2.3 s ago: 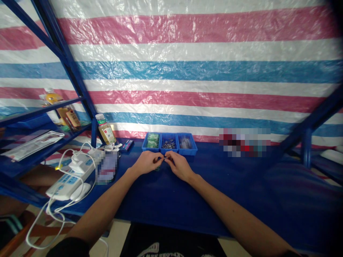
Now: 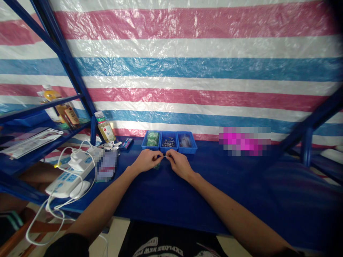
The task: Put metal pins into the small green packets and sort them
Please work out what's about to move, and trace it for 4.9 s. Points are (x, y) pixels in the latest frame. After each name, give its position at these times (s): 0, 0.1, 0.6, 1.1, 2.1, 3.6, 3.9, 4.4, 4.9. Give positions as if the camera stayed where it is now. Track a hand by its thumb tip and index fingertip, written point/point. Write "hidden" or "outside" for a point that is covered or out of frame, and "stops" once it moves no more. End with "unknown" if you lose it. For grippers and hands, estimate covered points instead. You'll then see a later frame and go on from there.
right hand: (168, 157)/(166, 158) (169, 157)/(167, 158) (170, 154)/(169, 158) (168, 157)/(167, 159) (168, 155)/(166, 158) (176, 148)/(173, 145) (174, 150)/(170, 149) (170, 155)/(166, 155) (165, 162)/(162, 162)

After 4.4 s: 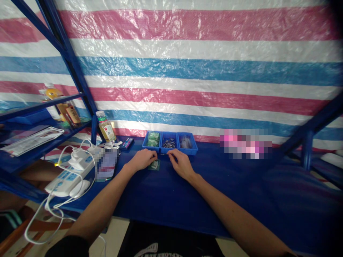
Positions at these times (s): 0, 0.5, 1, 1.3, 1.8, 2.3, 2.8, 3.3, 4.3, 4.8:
left hand: (156, 158)/(156, 159) (159, 158)/(158, 159) (161, 160)/(159, 160) (161, 161)/(160, 160) (163, 158)/(163, 159) stops
right hand: (171, 155)/(167, 156) (165, 163)/(162, 162) (165, 163)/(166, 163) (166, 161)/(166, 162) (165, 159)/(165, 158) (167, 158)/(165, 159) stops

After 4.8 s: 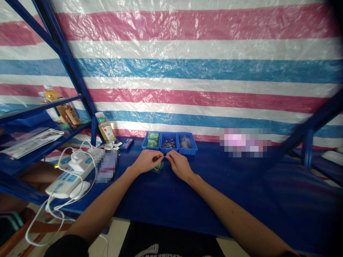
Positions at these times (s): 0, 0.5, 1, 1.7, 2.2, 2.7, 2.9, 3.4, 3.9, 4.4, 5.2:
left hand: (163, 158)/(163, 159) (162, 158)/(163, 159) (162, 156)/(162, 157) (164, 158)/(165, 160) (156, 151)/(156, 153) (161, 156)/(162, 155) (162, 157)/(162, 156) (163, 161)/(161, 160) (163, 161)/(164, 158) stops
right hand: (168, 157)/(166, 159) (168, 158)/(166, 157) (170, 155)/(168, 157) (168, 157)/(166, 160) (176, 148)/(174, 149) (172, 152)/(170, 151) (169, 156)/(167, 157) (167, 160)/(166, 161) (166, 159)/(167, 163) (168, 158)/(163, 157) (168, 158)/(165, 160)

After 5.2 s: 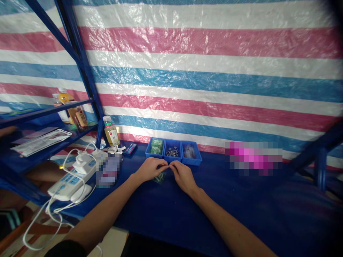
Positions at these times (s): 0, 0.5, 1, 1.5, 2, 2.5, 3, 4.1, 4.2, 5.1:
small green packet: (159, 178) (159, 178) (159, 178) (159, 178) (159, 178) (159, 178) (159, 178) (160, 177) (160, 177) (169, 167)
right hand: (171, 166)/(168, 169) (171, 167)/(168, 168) (171, 167)/(168, 168) (172, 167)/(169, 168) (174, 165)/(172, 167) (172, 167)/(169, 168) (172, 165)/(172, 170) (162, 182)/(158, 177) (162, 181)/(159, 177) (170, 166)/(170, 169)

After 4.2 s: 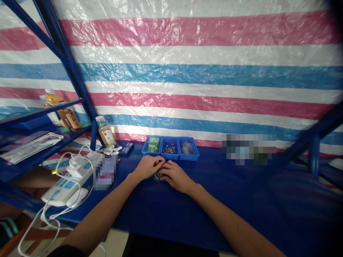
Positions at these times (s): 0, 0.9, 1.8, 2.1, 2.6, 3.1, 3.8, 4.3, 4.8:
small green packet: (158, 176) (166, 164) (165, 160) (165, 159) (168, 159) (166, 161) hidden hidden hidden
left hand: (164, 163)/(165, 164) (166, 162)/(162, 164) (165, 163)/(168, 159) (165, 163)/(167, 156) (163, 161)/(167, 160) (164, 159)/(164, 159) (151, 137)/(152, 134) (160, 145)/(160, 140) (162, 144)/(159, 138)
right hand: (160, 179)/(157, 175) (168, 163)/(168, 166) (169, 163)/(165, 158) (171, 159)/(168, 161) (174, 158)/(172, 157) (170, 159)/(173, 170) (167, 162)/(168, 170) stops

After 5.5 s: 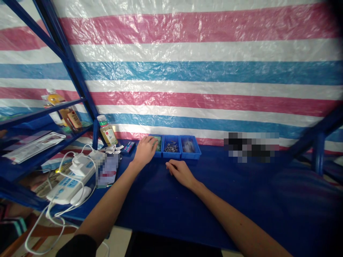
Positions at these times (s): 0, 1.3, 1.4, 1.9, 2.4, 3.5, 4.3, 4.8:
blue plastic tray: (154, 146) (152, 143) (152, 143) (152, 147) (155, 147) (164, 152) (147, 146) (149, 147)
pile of green packets: (158, 143) (152, 143) (152, 144) (152, 147) (157, 164) (156, 184) stops
left hand: (157, 143)/(159, 141) (147, 143)/(145, 141) (147, 145)/(145, 137) (147, 154)/(145, 133) (153, 157)/(156, 139) (161, 165)/(166, 148) (145, 142)/(140, 135) (147, 143)/(148, 139)
right hand: (167, 164)/(168, 172) (165, 166)/(169, 174) (165, 166)/(168, 173) (162, 177)/(165, 152) (161, 180)/(165, 151) (162, 178)/(157, 163) (164, 168)/(162, 167) (163, 172)/(160, 168)

